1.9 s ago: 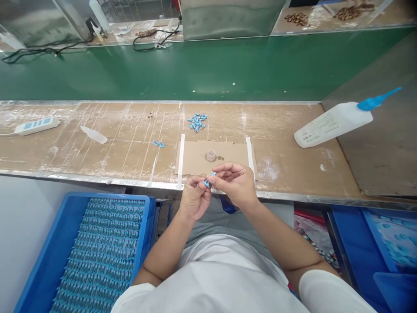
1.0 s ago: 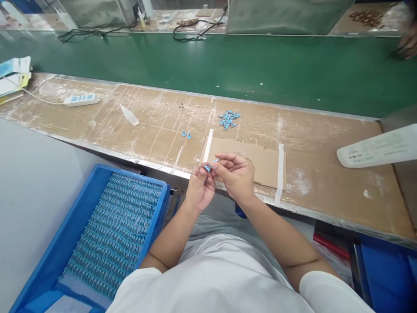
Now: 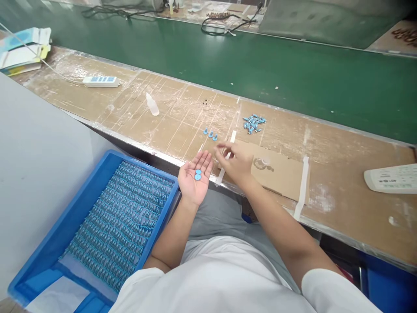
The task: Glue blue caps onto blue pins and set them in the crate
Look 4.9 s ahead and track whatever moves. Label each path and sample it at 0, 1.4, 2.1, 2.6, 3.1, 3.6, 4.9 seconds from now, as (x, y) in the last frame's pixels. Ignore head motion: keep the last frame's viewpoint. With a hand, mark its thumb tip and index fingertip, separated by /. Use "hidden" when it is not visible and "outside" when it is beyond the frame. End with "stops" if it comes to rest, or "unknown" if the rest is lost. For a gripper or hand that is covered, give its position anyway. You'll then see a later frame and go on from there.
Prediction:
round blue cap: (198, 172) (236, 173) (228, 165) (228, 164) (238, 167) (244, 171) (244, 171)
small blue pin: hidden hidden hidden (258, 130) (276, 150) (276, 156) (277, 157)
round blue cap: (197, 177) (226, 183) (224, 180) hidden hidden hidden hidden
left hand: (190, 161)/(202, 153) (228, 169)/(233, 164) (226, 165)/(226, 160) (226, 166)/(226, 161) (237, 169)/(235, 164) (244, 173)/(242, 168) (243, 173)/(241, 168)
right hand: (217, 150)/(218, 144) (244, 177)/(244, 163) (271, 132)/(270, 134) (257, 131)/(260, 131) (279, 155)/(274, 152) (279, 159)/(275, 156) (282, 158)/(282, 154)

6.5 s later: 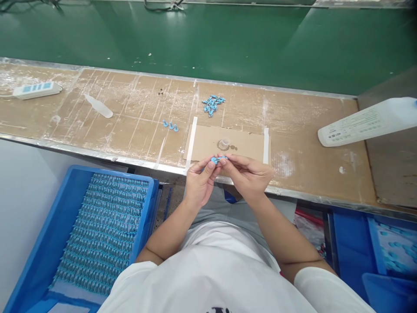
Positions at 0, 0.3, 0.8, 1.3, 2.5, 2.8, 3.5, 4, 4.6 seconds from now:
round blue cap: (214, 160) (214, 160) (215, 161) (218, 165) (215, 177) (208, 180) (180, 164) (178, 146) (177, 135)
small blue pin: (223, 158) (222, 158) (223, 159) (227, 163) (219, 168) (212, 170) (184, 155) (180, 141) (177, 132)
round blue cap: hidden hidden hidden hidden hidden hidden (178, 180) (166, 181) (167, 180)
left hand: (214, 162)/(212, 156) (214, 163)/(212, 157) (216, 164)/(214, 159) (218, 168)/(215, 161) (217, 177)/(208, 174) (210, 181)/(204, 176) (168, 172)/(179, 169) (156, 166)/(166, 158) (158, 165)/(167, 159)
right hand: (222, 164)/(227, 156) (222, 164)/(227, 156) (221, 165)/(226, 156) (223, 166)/(228, 160) (216, 171)/(219, 158) (210, 175)/(215, 161) (182, 156)/(185, 148) (178, 134)/(179, 128) (182, 156)/(183, 151)

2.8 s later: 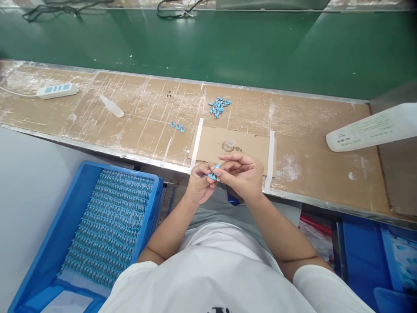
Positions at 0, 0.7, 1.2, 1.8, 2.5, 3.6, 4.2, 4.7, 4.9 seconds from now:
round blue cap: (212, 177) (186, 161) (185, 145) (184, 134) stops
small blue pin: (216, 168) (191, 152) (187, 140) (184, 132) stops
round blue cap: hidden (183, 177) (172, 178) (172, 177) (202, 183) (211, 180) (198, 169) (201, 167) (202, 166)
left hand: (214, 178)/(208, 175) (174, 168)/(185, 166) (163, 164)/(172, 156) (164, 163)/(173, 157) (197, 171)/(207, 170) (209, 181)/(215, 174) (198, 171)/(198, 165) (201, 169)/(201, 163) (203, 169)/(203, 162)
right hand: (214, 172)/(219, 159) (188, 153)/(191, 147) (184, 134)/(186, 129) (187, 155)/(188, 150) (202, 187)/(209, 171) (211, 182)/(213, 167) (218, 117)/(222, 116) (216, 116)/(218, 112) (221, 112)/(222, 109)

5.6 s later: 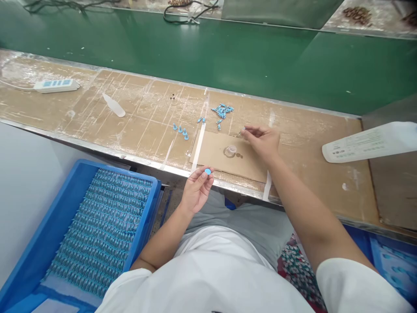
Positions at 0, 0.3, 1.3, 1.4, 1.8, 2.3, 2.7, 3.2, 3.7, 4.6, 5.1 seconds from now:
round blue cap: (208, 171) (211, 174) (210, 173) (210, 174) (209, 174) (213, 170) (232, 166) (244, 171) (242, 173) (239, 173) (237, 173)
small blue pin: (242, 132) (238, 147) (237, 149) (238, 146) (236, 147) (246, 142) (258, 152) (263, 164) (255, 171) (249, 172) (247, 172)
left hand: (207, 174)/(207, 168) (210, 176)/(210, 170) (208, 175)/(209, 169) (208, 175)/(208, 169) (208, 175)/(208, 169) (212, 171)/(212, 166) (229, 166)/(232, 161) (243, 172)/(245, 167) (242, 175)/(244, 169) (239, 174)/(240, 169) (238, 175)/(239, 170)
right hand: (241, 133)/(243, 129) (240, 151)/(239, 146) (238, 150)/(236, 148) (241, 149)/(239, 145) (237, 150)/(235, 147) (249, 140)/(250, 137) (260, 152)/(259, 147) (267, 162)/(263, 160) (256, 176)/(265, 168) (247, 176)/(255, 169) (244, 177)/(252, 169)

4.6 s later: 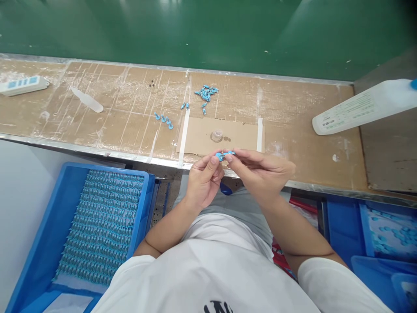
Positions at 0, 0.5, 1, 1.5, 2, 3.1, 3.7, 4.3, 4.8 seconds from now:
round blue cap: (219, 156) (218, 157) (220, 159) (229, 158) (230, 159) (220, 183) (208, 187) (181, 159) (174, 143)
small blue pin: (229, 154) (227, 154) (228, 159) (238, 158) (240, 158) (226, 173) (212, 176) (185, 151) (178, 141)
left hand: (218, 157)/(221, 152) (218, 158)/(220, 153) (221, 161)/(220, 156) (231, 161)/(228, 154) (232, 164)/(228, 155) (223, 189)/(213, 180) (211, 189)/(201, 183) (164, 164)/(172, 161) (145, 161)/(149, 152)
right hand: (228, 159)/(235, 150) (226, 160)/(232, 151) (224, 165)/(231, 156) (233, 164)/(241, 154) (236, 164)/(246, 152) (222, 180)/(225, 160) (205, 181)/(205, 168) (178, 155)/(182, 146) (172, 133)/(172, 124)

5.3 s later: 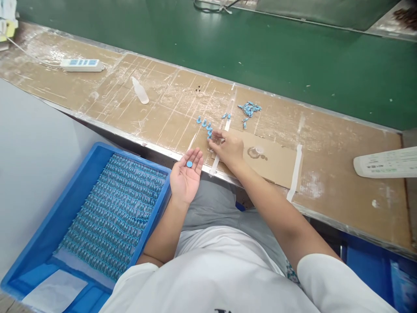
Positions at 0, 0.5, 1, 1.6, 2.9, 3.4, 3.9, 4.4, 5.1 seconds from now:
small blue pin: (218, 141) (211, 135) stops
round blue cap: (189, 163) (205, 163) (226, 168) (224, 163) (234, 162) (242, 153) stops
small blue pin: hidden hidden hidden hidden (286, 138) (281, 149) (282, 145) (267, 148) (265, 149)
left hand: (186, 159)/(192, 151) (192, 157)/(211, 149) (223, 172)/(225, 161) (224, 166)/(224, 158) (236, 166)/(232, 159) (243, 155)/(241, 150) stops
right hand: (212, 140)/(213, 132) (206, 170)/(204, 163) (229, 166)/(230, 155) (261, 151)/(260, 150) (280, 138)/(284, 135) (280, 148)/(280, 145) (285, 146)/(286, 142) (271, 148)/(270, 145) (269, 150)/(269, 147)

